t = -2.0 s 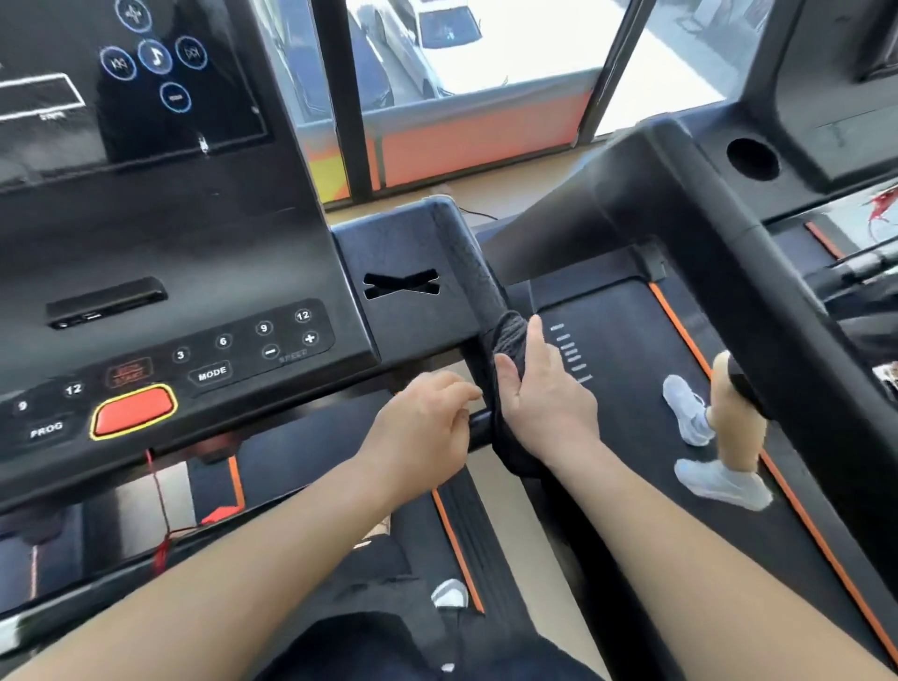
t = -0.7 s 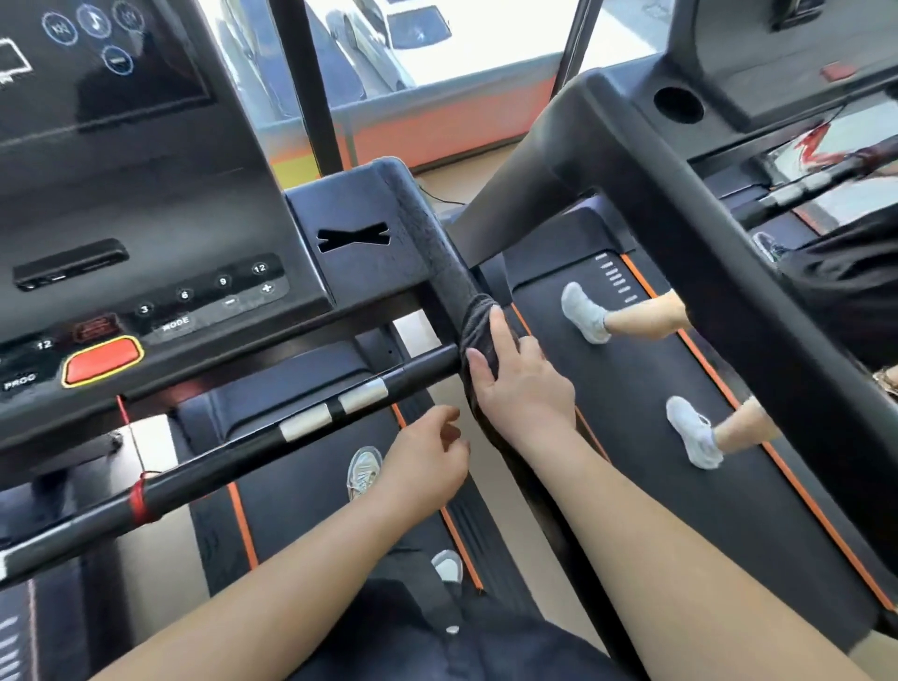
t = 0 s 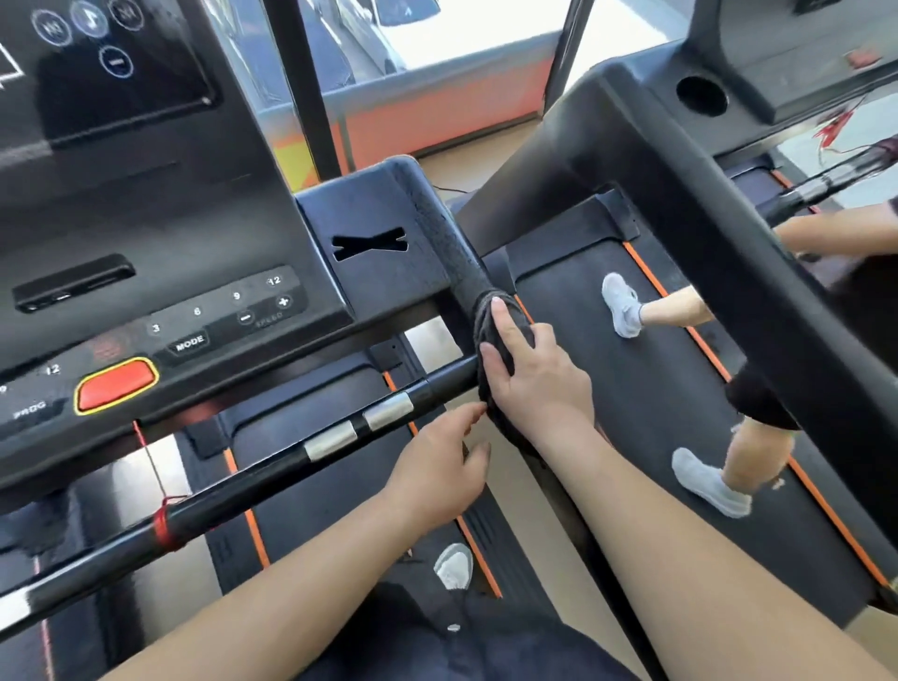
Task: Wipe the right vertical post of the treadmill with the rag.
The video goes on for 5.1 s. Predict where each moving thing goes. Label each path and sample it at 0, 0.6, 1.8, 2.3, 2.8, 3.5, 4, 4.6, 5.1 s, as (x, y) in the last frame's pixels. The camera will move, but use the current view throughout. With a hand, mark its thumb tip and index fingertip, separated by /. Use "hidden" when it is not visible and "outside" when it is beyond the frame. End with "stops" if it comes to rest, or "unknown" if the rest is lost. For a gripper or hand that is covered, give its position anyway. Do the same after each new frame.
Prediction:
black and maroon rag: (502, 362) (556, 438) (674, 621) outside outside outside (548, 443) (549, 438) (478, 327)
left hand: (482, 439)/(482, 397) (477, 457)/(489, 429) (645, 669)/(665, 613) outside outside outside/(746, 672) (491, 521)/(505, 494) (500, 455)/(500, 400) (462, 437)/(476, 404)
right hand: (487, 347)/(497, 301) (531, 448)/(549, 394) (664, 644)/(670, 570) outside outside outside/(748, 640) (534, 422)/(565, 370) (535, 437)/(556, 383) (476, 341)/(486, 292)

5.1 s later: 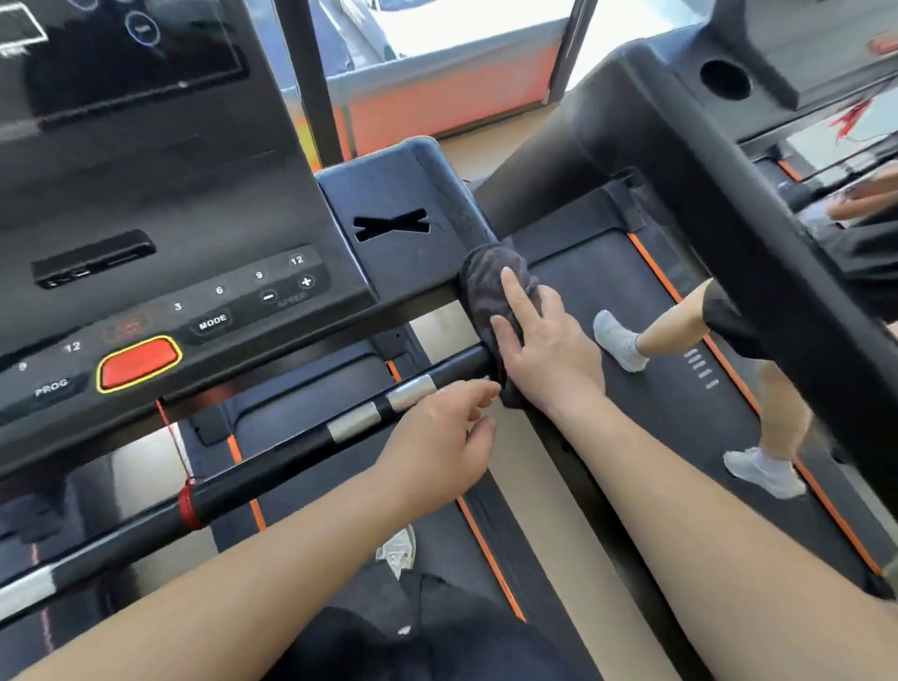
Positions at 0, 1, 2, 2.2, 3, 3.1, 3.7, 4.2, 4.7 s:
black and maroon rag: (501, 309) (599, 469) (579, 423) (627, 503) (735, 665) (675, 579) (716, 592) (614, 447) (523, 302)
left hand: (487, 416)/(500, 384) (585, 493)/(564, 444) (629, 402)/(520, 391) (693, 511)/(577, 477) outside/(689, 598) (767, 614)/(679, 522) (786, 636)/(722, 611) (659, 460)/(611, 450) (592, 348)/(550, 345)
right hand: (499, 322)/(509, 273) (627, 500)/(608, 458) (743, 533)/(728, 515) (763, 553)/(746, 529) outside/(832, 662) outside/(839, 663) outside (746, 519)/(731, 498) (643, 414)/(639, 397)

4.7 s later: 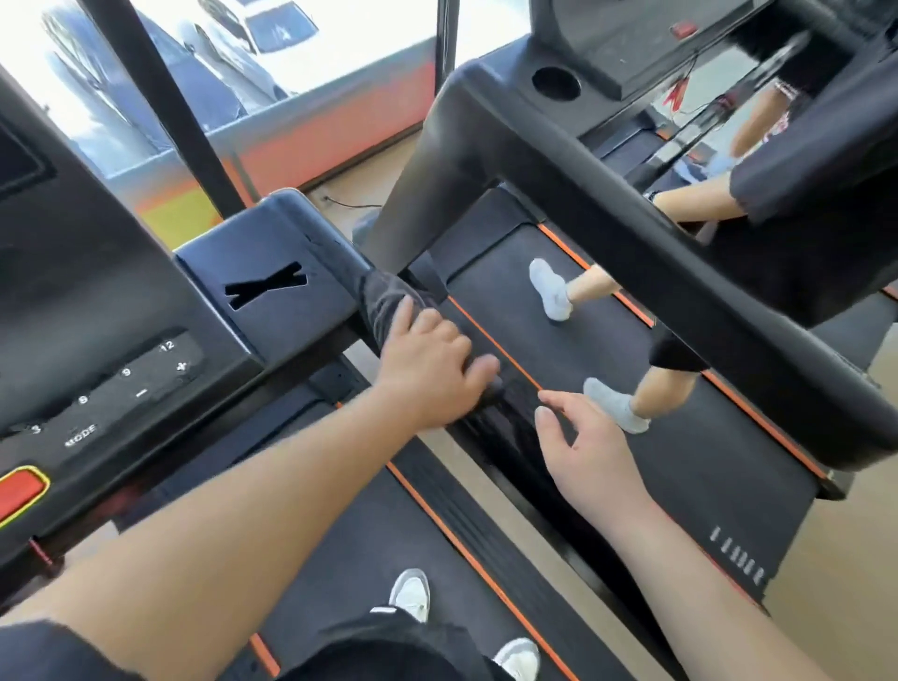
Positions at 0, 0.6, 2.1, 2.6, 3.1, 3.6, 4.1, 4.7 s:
black and maroon rag: (414, 330) (475, 383) (682, 642) (638, 577) (596, 541) (656, 605) (625, 567) (600, 543)
left hand: (486, 359)/(453, 363) (528, 401)/(494, 407) (628, 646)/(646, 631) (568, 577)/(583, 568) (551, 584)/(557, 566) (552, 599)/(564, 583) (594, 611)/(600, 576) (565, 462)/(483, 476)
right hand: (542, 412)/(538, 396) (582, 440)/(571, 422) (703, 631)/(692, 582) (636, 592)/(638, 518) (581, 542)/(602, 477) (644, 625)/(662, 555) (625, 618)/(636, 544) (679, 553)/(663, 519)

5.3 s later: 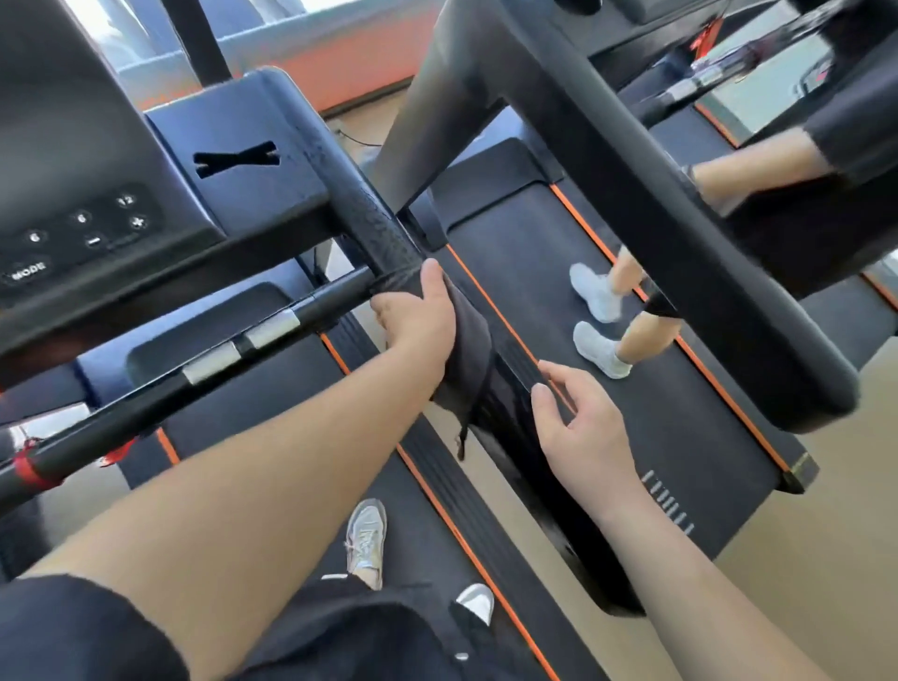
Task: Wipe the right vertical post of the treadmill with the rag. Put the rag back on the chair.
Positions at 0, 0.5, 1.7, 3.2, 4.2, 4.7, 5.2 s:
black and maroon rag: (452, 344) (549, 470) (488, 382) (617, 661) outside outside outside
left hand: (427, 261)/(395, 306) (585, 449)/(490, 430) (541, 377)/(496, 370) outside outside outside outside
right hand: (541, 391)/(537, 366) (669, 510)/(660, 481) (551, 381)/(543, 367) outside outside unknown

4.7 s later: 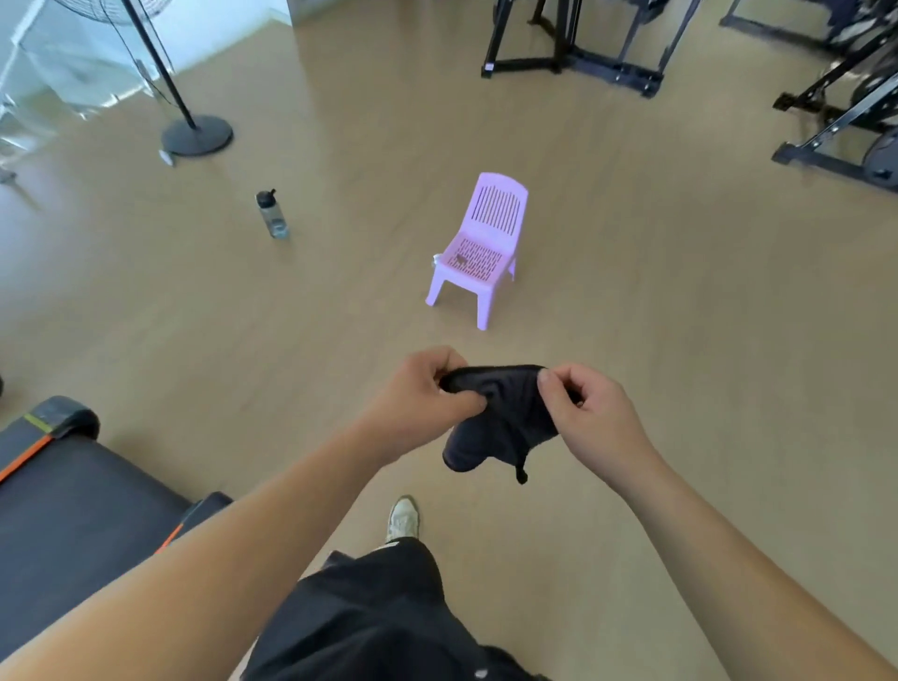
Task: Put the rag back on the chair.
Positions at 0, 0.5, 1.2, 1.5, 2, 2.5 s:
black and maroon rag: (502, 414) (473, 248) (486, 212) (476, 251) (475, 255) (474, 267)
left hand: (478, 400)/(465, 392) (457, 226)/(453, 222) (471, 201)/(469, 198) (468, 229)/(467, 228) (457, 240)/(462, 238) (458, 253)/(463, 253)
right hand: (544, 374)/(542, 402) (493, 232)/(495, 252) (507, 215)/(506, 212) (497, 245)/(496, 244) (491, 254)/(488, 250) (492, 267)/(492, 265)

